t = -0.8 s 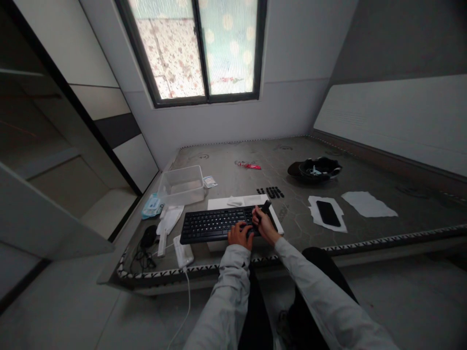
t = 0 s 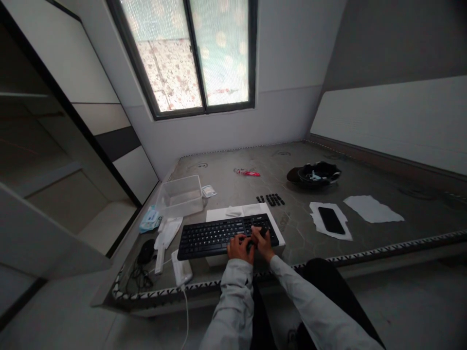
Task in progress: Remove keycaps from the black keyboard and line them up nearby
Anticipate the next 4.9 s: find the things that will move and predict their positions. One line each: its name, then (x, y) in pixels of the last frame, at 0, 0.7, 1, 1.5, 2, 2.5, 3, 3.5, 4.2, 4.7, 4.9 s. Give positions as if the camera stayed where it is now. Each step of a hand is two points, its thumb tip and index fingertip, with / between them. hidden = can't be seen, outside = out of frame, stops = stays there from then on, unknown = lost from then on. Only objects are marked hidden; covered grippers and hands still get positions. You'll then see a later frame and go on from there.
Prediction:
black keycap puller: (264, 227) (265, 235) (271, 232) (258, 244) (258, 244) (258, 248) (257, 247) (257, 237) (284, 203) (272, 202) (270, 203)
black keycap: hidden hidden hidden hidden hidden hidden hidden hidden (277, 205) (268, 206) (267, 208)
left hand: (251, 248)/(251, 241) (250, 246)/(251, 240) (250, 243)/(251, 241) (243, 238)/(245, 234) (249, 241)/(250, 237) stops

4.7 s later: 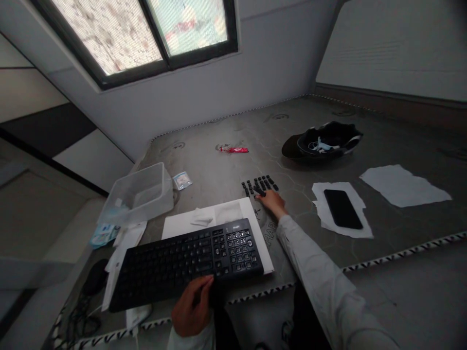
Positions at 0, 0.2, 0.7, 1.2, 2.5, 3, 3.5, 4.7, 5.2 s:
black keycap puller: (260, 192) (258, 192) (258, 193) (259, 192) (259, 192) (261, 184) (251, 215) (221, 275) hidden
left hand: (207, 284)/(210, 280) (207, 283)/(210, 279) (208, 282)/(210, 278) (207, 281)/(209, 278) (206, 280)/(208, 277) (207, 276)/(209, 273) (224, 279)/(217, 268) (218, 282)/(216, 272) (213, 279)/(215, 272)
right hand: (257, 197)/(262, 196) (256, 197)/(260, 197) (256, 198)/(261, 198) (256, 197)/(262, 198) (256, 198)/(263, 198) (257, 185)/(258, 191) (235, 212)/(237, 226) (210, 255)/(217, 267) unknown

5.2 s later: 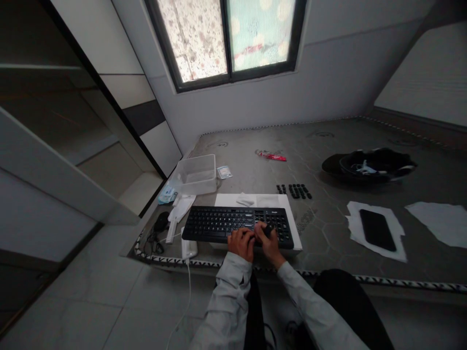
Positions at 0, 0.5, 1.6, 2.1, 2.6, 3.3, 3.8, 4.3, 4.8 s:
black keycap puller: hidden hidden (263, 245) (260, 246) (260, 246) (264, 250) (274, 241) (276, 244) (311, 201)
left hand: (252, 238)/(254, 235) (250, 236)/(252, 234) (251, 237)/(254, 233) (248, 236)/(252, 234) (248, 239)/(250, 236) (254, 244)/(252, 241) (257, 239)/(259, 235) (262, 239)/(263, 235) (263, 240)/(264, 240)

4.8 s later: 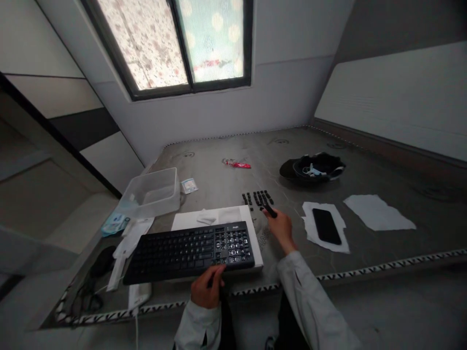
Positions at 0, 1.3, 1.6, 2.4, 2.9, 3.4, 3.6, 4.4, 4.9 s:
black keycap puller: (270, 211) (251, 204) (251, 204) (254, 204) (255, 203) (254, 205) (254, 205) (248, 205) (251, 204)
black keycap: (261, 210) (249, 208) stops
right hand: (265, 211)/(266, 211) (250, 208)/(254, 208) (250, 208)/(255, 208) (253, 211)/(255, 205) (254, 206)/(255, 205) (254, 210)/(254, 205) (255, 210)/(254, 204) (249, 210)/(249, 205) (251, 210)/(252, 203)

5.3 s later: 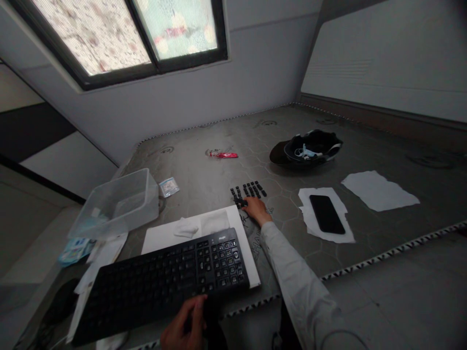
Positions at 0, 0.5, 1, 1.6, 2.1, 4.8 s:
black keycap puller: (242, 202) (245, 199) (249, 199) (206, 282) (202, 287) hidden
left hand: (200, 303)/(203, 297) (200, 303)/(205, 298) (180, 304)/(188, 297) (195, 306)/(194, 293) (187, 310)/(195, 292) (181, 311)/(189, 302)
right hand: (243, 209)/(243, 201) (243, 203)/(244, 200) (238, 199)/(238, 203) (187, 278)/(199, 287) (184, 284)/(195, 292) unknown

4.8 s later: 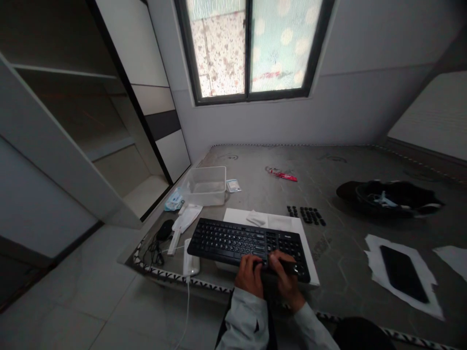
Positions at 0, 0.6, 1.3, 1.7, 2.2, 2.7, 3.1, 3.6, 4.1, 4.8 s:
black keycap puller: hidden (282, 282) (286, 279) (287, 279) (308, 250) (306, 253) (306, 252) (288, 279) (288, 279) (312, 254)
black keycap: hidden hidden hidden hidden (274, 263) (277, 265) (276, 266) (277, 266) (276, 263) (299, 237)
left hand: (256, 263)/(261, 262) (265, 265)/(271, 263) (272, 268)/(275, 261) (273, 268)/(275, 264) (272, 266)/(272, 260) (274, 267)/(275, 263) (272, 267)/(274, 262) (273, 267)/(275, 263) (273, 268)/(276, 263) (268, 262)/(271, 261)

